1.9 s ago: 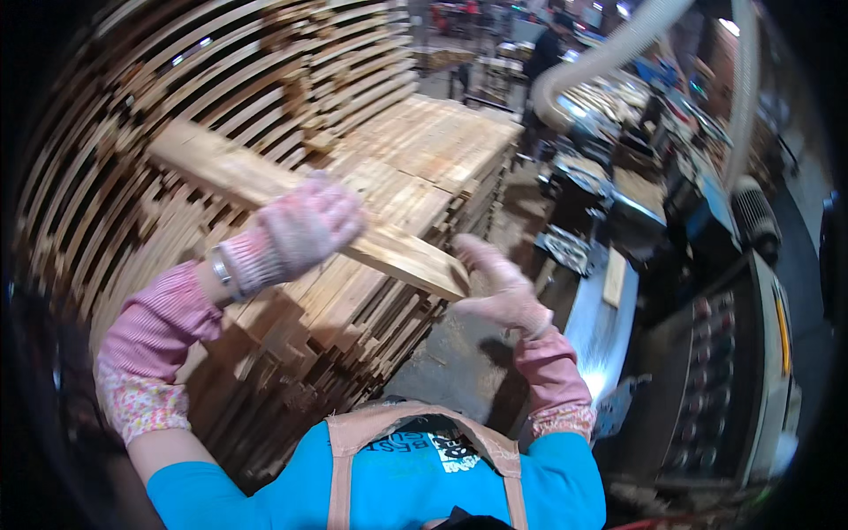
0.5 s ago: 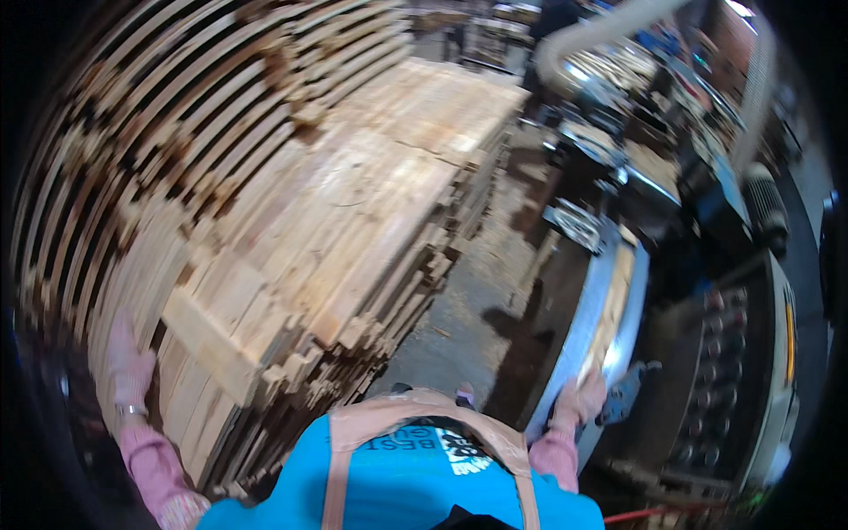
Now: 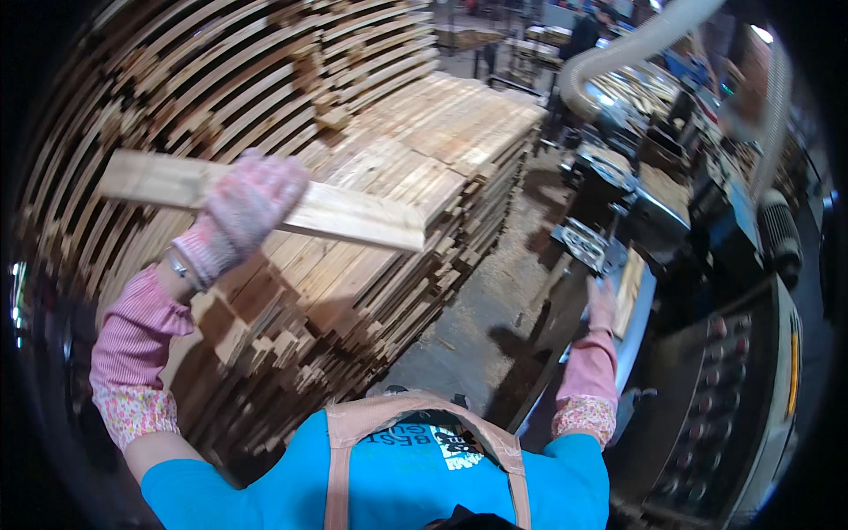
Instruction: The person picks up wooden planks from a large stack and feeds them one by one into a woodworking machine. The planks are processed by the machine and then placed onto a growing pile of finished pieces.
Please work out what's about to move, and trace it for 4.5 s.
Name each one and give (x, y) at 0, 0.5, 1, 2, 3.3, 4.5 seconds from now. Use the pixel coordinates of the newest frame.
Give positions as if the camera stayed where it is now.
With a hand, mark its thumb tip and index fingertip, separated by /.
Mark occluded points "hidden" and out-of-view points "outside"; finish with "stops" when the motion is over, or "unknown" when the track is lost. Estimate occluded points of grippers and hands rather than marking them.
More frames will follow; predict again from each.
pale wooden plank: (262, 199) (588, 327) (651, 253) (629, 287) hidden hidden
pale wooden plank: hidden hidden hidden (224, 191) (629, 281) (642, 269)
left hand: (275, 207)/(298, 171) (447, 226)/(486, 216) (350, 236)/(383, 206) (218, 204)/(246, 168) (178, 222)/(184, 191) (489, 228)/(520, 218)
right hand: (591, 282)/(603, 278) (526, 407)/(564, 400) (616, 315)/(638, 314) (607, 307)/(616, 304) (588, 355)/(613, 342) (496, 321)/(535, 283)

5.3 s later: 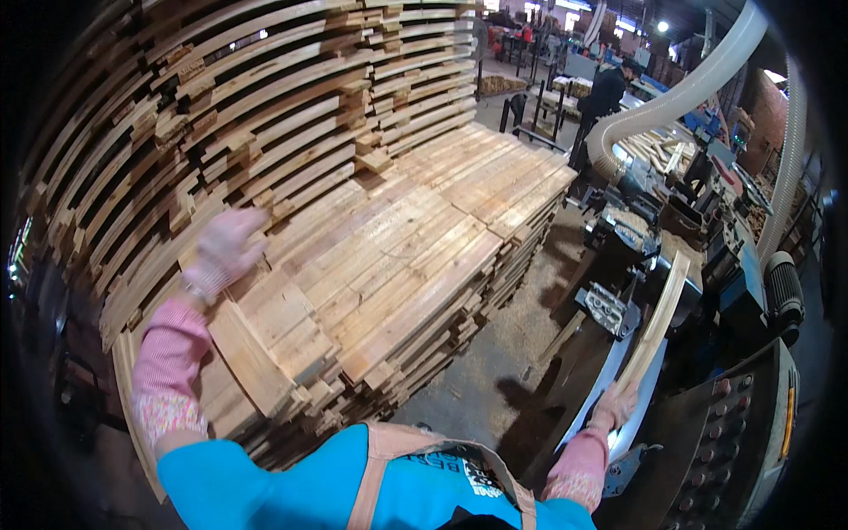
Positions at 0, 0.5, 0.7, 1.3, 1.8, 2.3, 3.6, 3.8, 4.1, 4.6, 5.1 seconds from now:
pair of wooden planks: (656, 331) (626, 386) (636, 369) (661, 341) hidden hidden hidden hidden hidden hidden hidden
pair of wooden planks: (159, 268) (157, 270) (176, 273) (539, 259) (657, 359) (623, 378) hidden hidden hidden hidden hidden
wide wooden plank: (242, 347) (242, 347) (242, 347) (242, 347) (242, 347) (242, 347) (237, 328) (238, 328) (243, 330) (308, 292) (592, 426)
left hand: (259, 243)/(261, 216) (155, 294)/(145, 267) (167, 296)/(162, 262) (506, 288)/(534, 280) (321, 241)/(348, 224) (183, 284)/(197, 264) (211, 271)/(221, 262) (211, 272)/(219, 266) (212, 269)/(221, 264) (320, 328)/(340, 298) (567, 403)/(597, 404)
right hand: (612, 388)/(634, 383) (596, 442)/(613, 437) (612, 405)/(626, 400) (501, 386)/(538, 347) (609, 412)/(631, 408) (587, 432)/(608, 425) (248, 384)/(244, 337) (253, 386)/(251, 346) (237, 365)/(232, 317) (456, 409)/(429, 361) (522, 503)/(554, 501)

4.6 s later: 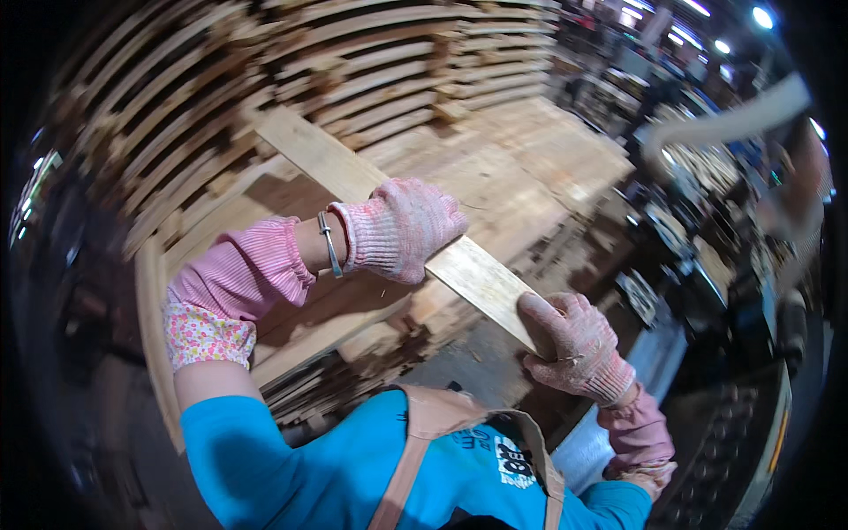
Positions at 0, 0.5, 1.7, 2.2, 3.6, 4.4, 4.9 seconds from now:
wide wooden plank: (404, 219) (613, 406) (633, 402) (664, 355) hidden hidden hidden
pale wooden plank: hidden hidden hidden (223, 175) (616, 412) (659, 350) (652, 358)
left hand: (409, 259)/(435, 231) (612, 373)/(637, 378) (183, 191)/(186, 165) (201, 199)/(199, 189) (438, 158)/(459, 123) (252, 165)/(237, 169) (349, 174)/(345, 171)
right hand: (534, 357)/(524, 305) (540, 471)/(569, 474) (565, 469)/(578, 471) (638, 387)/(640, 390) (555, 462)/(591, 458) (619, 400)/(643, 394) (620, 401)/(621, 400)

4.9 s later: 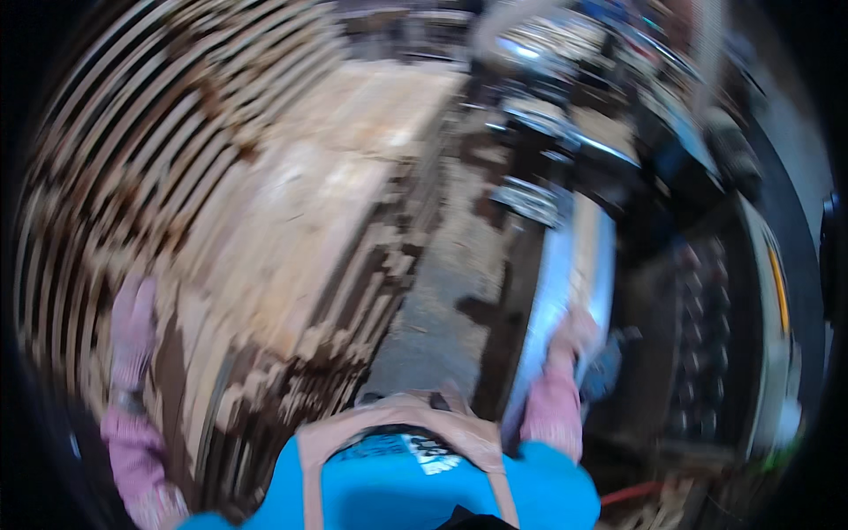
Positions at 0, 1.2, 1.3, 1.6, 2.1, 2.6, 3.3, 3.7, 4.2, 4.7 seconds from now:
pair of wooden planks: hidden (119, 438) (120, 438) (123, 441) (123, 449) (121, 462) (95, 459) (260, 288) (586, 308) (603, 203)
left hand: (153, 272)/(157, 266) (139, 444)/(130, 449) (139, 445)/(130, 449) (139, 445)/(124, 447) (136, 452)/(122, 454) (146, 484)/(129, 474) unknown
right hand: (570, 317)/(570, 315) (514, 275)/(520, 261) (512, 277)/(517, 264) (503, 285)/(508, 274) (287, 307)/(277, 267) (221, 430)/(179, 418) (206, 405)/(149, 373) (441, 342)/(448, 304) (537, 395)/(571, 388) (572, 274)/(600, 263)

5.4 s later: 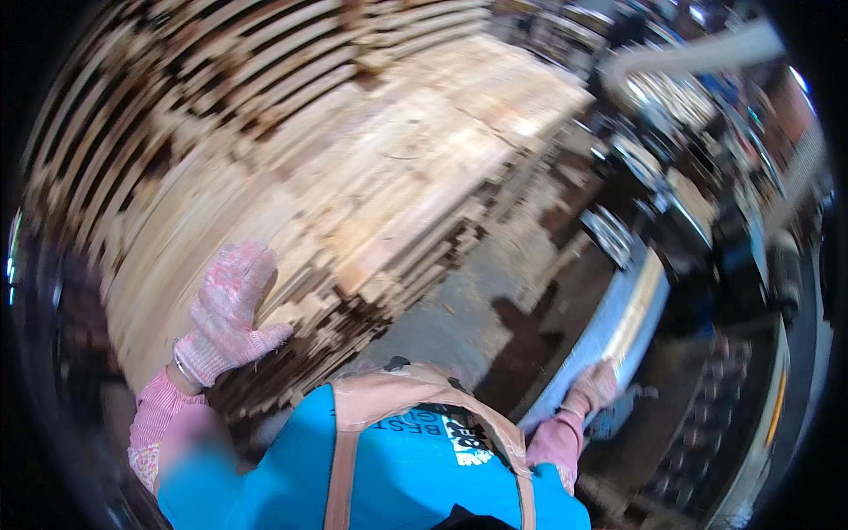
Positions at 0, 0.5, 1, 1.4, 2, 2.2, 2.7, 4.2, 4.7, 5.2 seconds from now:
pair of wooden planks: (633, 311) (642, 286) hidden hidden hidden hidden hidden hidden hidden hidden
pair of wooden planks: hidden (251, 220) (620, 247) (630, 332) (655, 303) (665, 267) (616, 329) hidden hidden hidden
pair of wooden planks: hidden hidden hidden hidden hidden hidden (208, 280) (670, 272) (615, 327) (643, 290)
left hand: (282, 328)/(266, 259) (212, 329)/(196, 265) (585, 286)/(588, 215) (484, 294)/(507, 239) (312, 287)/(312, 226) (283, 298)/(278, 239) (176, 357)/(160, 304) (395, 242)/(436, 209) (268, 277)/(267, 218) (174, 316)/(163, 275)
right hand: (592, 367)/(605, 363) (590, 257)/(601, 247) (537, 338)/(581, 326) (570, 384)/(602, 384) (601, 354)/(625, 355) (626, 310)/(645, 313) (564, 388)/(587, 383) (620, 319)/(643, 320) (567, 379)/(590, 375) (620, 314)/(629, 313)

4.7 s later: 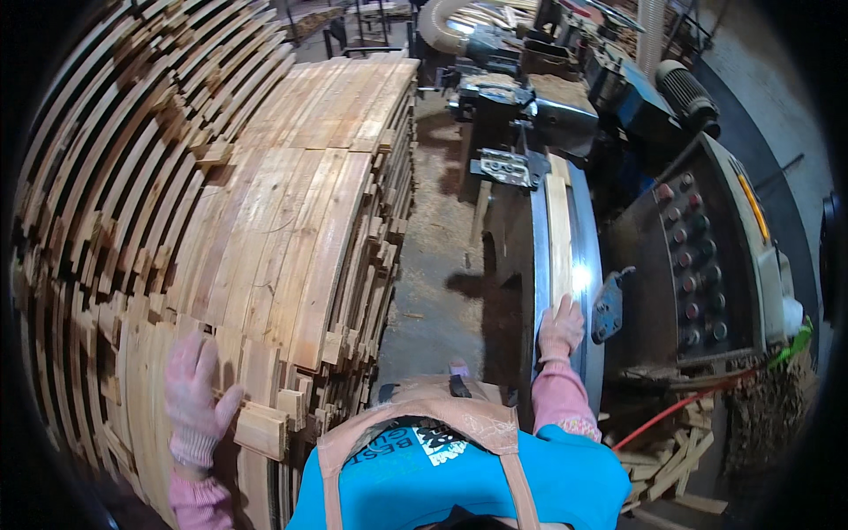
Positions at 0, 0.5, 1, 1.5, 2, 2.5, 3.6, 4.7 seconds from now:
pair of wooden planks: (560, 245) (567, 198) (582, 182) hidden hidden hidden hidden hidden
pair of wooden planks: hidden (178, 419) (323, 211) (591, 236) (577, 193) (571, 219) hidden hidden
pair of wooden planks: hidden hidden hidden hidden (152, 398) (158, 409) (578, 249) (570, 204)
left hand: (239, 392)/(207, 345) (195, 469)/(164, 440) (334, 238)/(360, 209) (292, 303)/(303, 260) (185, 405)/(154, 371) (172, 456)/(141, 429) (389, 264)/(418, 235) (148, 413)/(127, 380)
right hand: (549, 313)/(567, 297) (561, 230)/(568, 224) (436, 312)/(434, 254) (562, 318)/(586, 303) (555, 267)/(575, 251) (564, 283)/(570, 276) (553, 330)/(578, 313) (564, 263)/(575, 247)

